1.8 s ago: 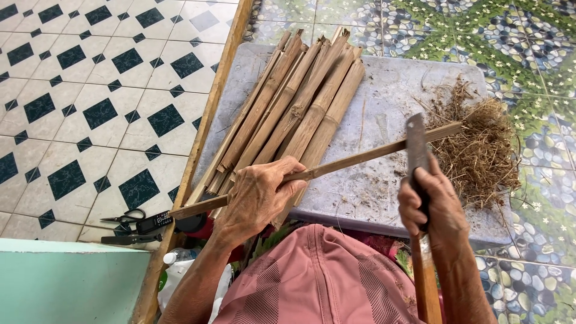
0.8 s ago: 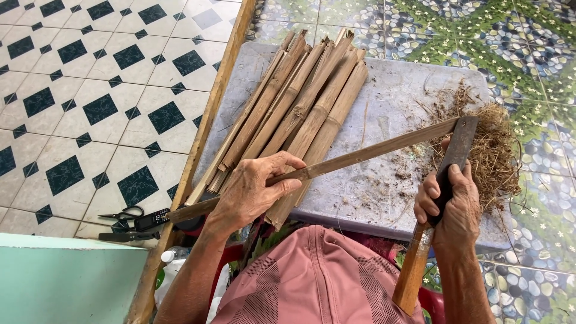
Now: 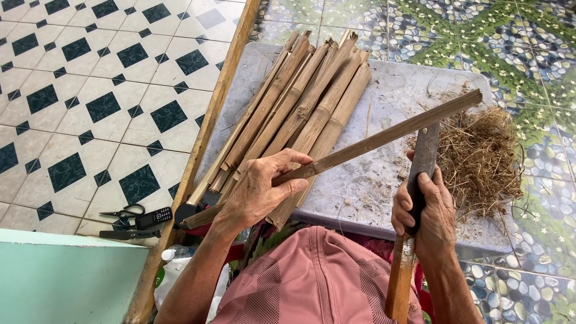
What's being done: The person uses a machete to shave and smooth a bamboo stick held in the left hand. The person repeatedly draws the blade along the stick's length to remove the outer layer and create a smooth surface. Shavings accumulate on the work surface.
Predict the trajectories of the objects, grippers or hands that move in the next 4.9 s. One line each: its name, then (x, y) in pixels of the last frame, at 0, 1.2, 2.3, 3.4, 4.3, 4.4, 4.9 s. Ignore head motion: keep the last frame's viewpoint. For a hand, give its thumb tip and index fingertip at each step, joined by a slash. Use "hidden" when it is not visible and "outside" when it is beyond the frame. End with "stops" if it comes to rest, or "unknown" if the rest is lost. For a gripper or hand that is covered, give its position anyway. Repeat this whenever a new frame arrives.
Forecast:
machete with wooden handle: (409, 221) (412, 225) (402, 233) (399, 232) stops
right hand: (420, 175)/(411, 154) (411, 179)/(398, 161) (395, 189)/(389, 159) (390, 189)/(380, 164) (387, 188)/(374, 167) stops

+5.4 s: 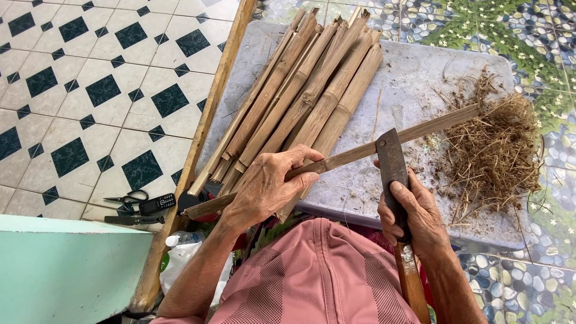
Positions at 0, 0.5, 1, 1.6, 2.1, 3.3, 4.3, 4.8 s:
machete with wooden handle: (402, 229) (402, 228) (388, 239) (454, 226) (395, 244) (411, 233) (413, 233) (407, 232)
narrow bamboo stick: (334, 161) (334, 161) (345, 167) (336, 170) (348, 172) (346, 164) (353, 169) (352, 168)
left hand: (317, 175)/(324, 163) (316, 174)/(324, 163) (325, 184)/(330, 169) (316, 188)/(325, 166) (326, 188)/(334, 168) (321, 189)/(328, 165) (330, 187)/(334, 169) (333, 186)/(336, 172)
right hand: (392, 183)/(378, 165) (395, 184)/(382, 166) (374, 202)/(371, 162) (453, 181)/(452, 143) (382, 204)/(374, 168) (400, 196)/(401, 151) (404, 191)/(408, 148) (394, 189)/(396, 149)

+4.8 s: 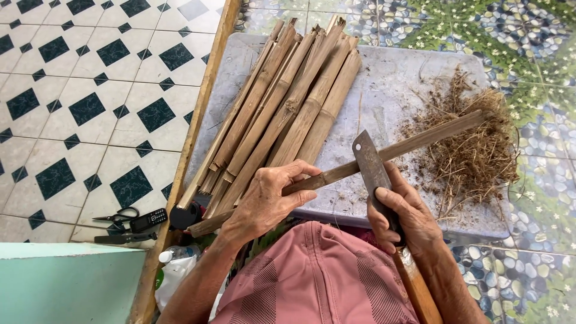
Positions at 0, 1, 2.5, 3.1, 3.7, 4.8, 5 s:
machete with wooden handle: (394, 232) (373, 247) (393, 233) (387, 235) (400, 231) (460, 216) (436, 222)
narrow bamboo stick: (337, 174) (347, 176) (336, 180) stops
left hand: (320, 192)/(322, 178) (310, 197)/(311, 183) (302, 200)/(302, 188) (301, 199)/(302, 186) (301, 198)/(301, 185) (302, 201)/(300, 184) (298, 199)/(301, 182)
right hand: (379, 191)/(378, 152) (349, 210)/(344, 176) (376, 197)/(375, 162) (369, 201)/(367, 164) (383, 194)/(381, 160) (457, 173)/(459, 157) (427, 178)/(426, 159)

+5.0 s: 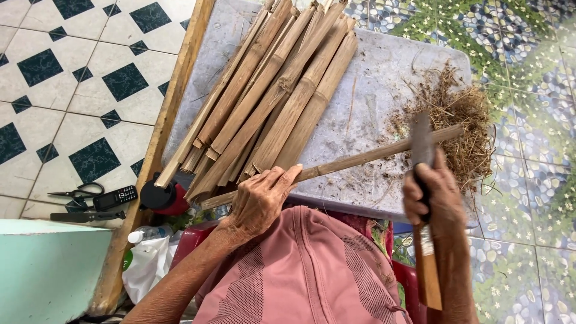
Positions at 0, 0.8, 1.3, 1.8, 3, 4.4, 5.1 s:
machete with wooden handle: (425, 209) (436, 215) (425, 226) (469, 230) (359, 238) (388, 215) (392, 213)
narrow bamboo stick: (333, 167) (329, 169) (329, 171) (333, 170) (328, 168) (310, 163) (309, 165)
left hand: (292, 181)/(295, 163) (290, 184)/(294, 170) (293, 185)/(295, 171) (294, 183)/(297, 164) (293, 183)/(292, 170) (282, 179)/(281, 167) (284, 179)/(281, 167)
right hand: (420, 167)/(420, 147) (435, 174)/(437, 147) (418, 184)/(415, 157) (481, 181)/(469, 153) (336, 202)/(325, 177) (392, 173)/(391, 156) (393, 172)/(382, 149)

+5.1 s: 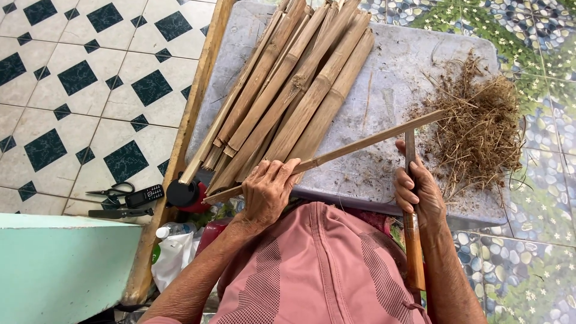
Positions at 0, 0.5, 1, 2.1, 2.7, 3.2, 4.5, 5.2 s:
machete with wooden handle: (411, 207) (411, 207) (412, 206) (376, 197) (350, 185) (344, 184) (412, 206) (396, 208)
narrow bamboo stick: (324, 158) (326, 157) (323, 158) (329, 132) (327, 110) (321, 95) (349, 166) (360, 164)
wide split bamboo slat: (329, 106) (329, 106) (329, 106) (329, 106) (329, 106) (329, 106) (329, 106) (345, 107)
left hand: (299, 172)/(297, 161) (300, 171)/(297, 160) (301, 171)/(296, 160) (289, 167)/(286, 154) (289, 158)/(288, 154) (280, 152)/(279, 147) (328, 192)/(345, 174) (308, 176)/(309, 167)
right hand: (411, 165)/(399, 142) (413, 165)/(400, 141) (414, 164)/(401, 141) (360, 156)/(349, 139) (329, 144)/(323, 133) (323, 140)/(317, 129) (406, 170)/(399, 147) (386, 176)/(381, 149)

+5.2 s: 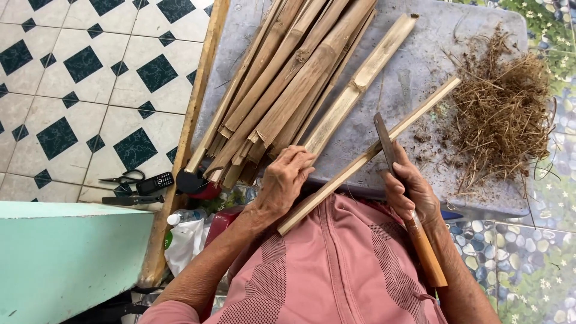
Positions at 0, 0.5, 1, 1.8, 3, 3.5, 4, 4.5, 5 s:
machete with wooden handle: (407, 200) (405, 202) (405, 204) (407, 202) (403, 225) (406, 230) (408, 209) (393, 214) (399, 214)
narrow bamboo stick: (369, 154) (369, 155) (367, 155) (368, 154) (391, 132) (407, 149) (374, 155) stops
wide split bamboo slat: (354, 92) (350, 94) (349, 108) (286, 69) (278, 85) stops
left hand: (314, 167)/(315, 157) (311, 166)/(313, 149) (304, 162)/(315, 146) (239, 129)/(240, 111) (348, 173)/(362, 152) (343, 178)/(352, 154) (337, 173)/(347, 162) stops
right hand: (397, 167)/(393, 137) (395, 167)/(390, 138) (393, 168)/(388, 139) (391, 167)/(390, 145) (387, 189)/(387, 141) (387, 196)/(387, 141) (395, 175)/(393, 142) (375, 182)/(373, 149) (379, 183)/(376, 147)

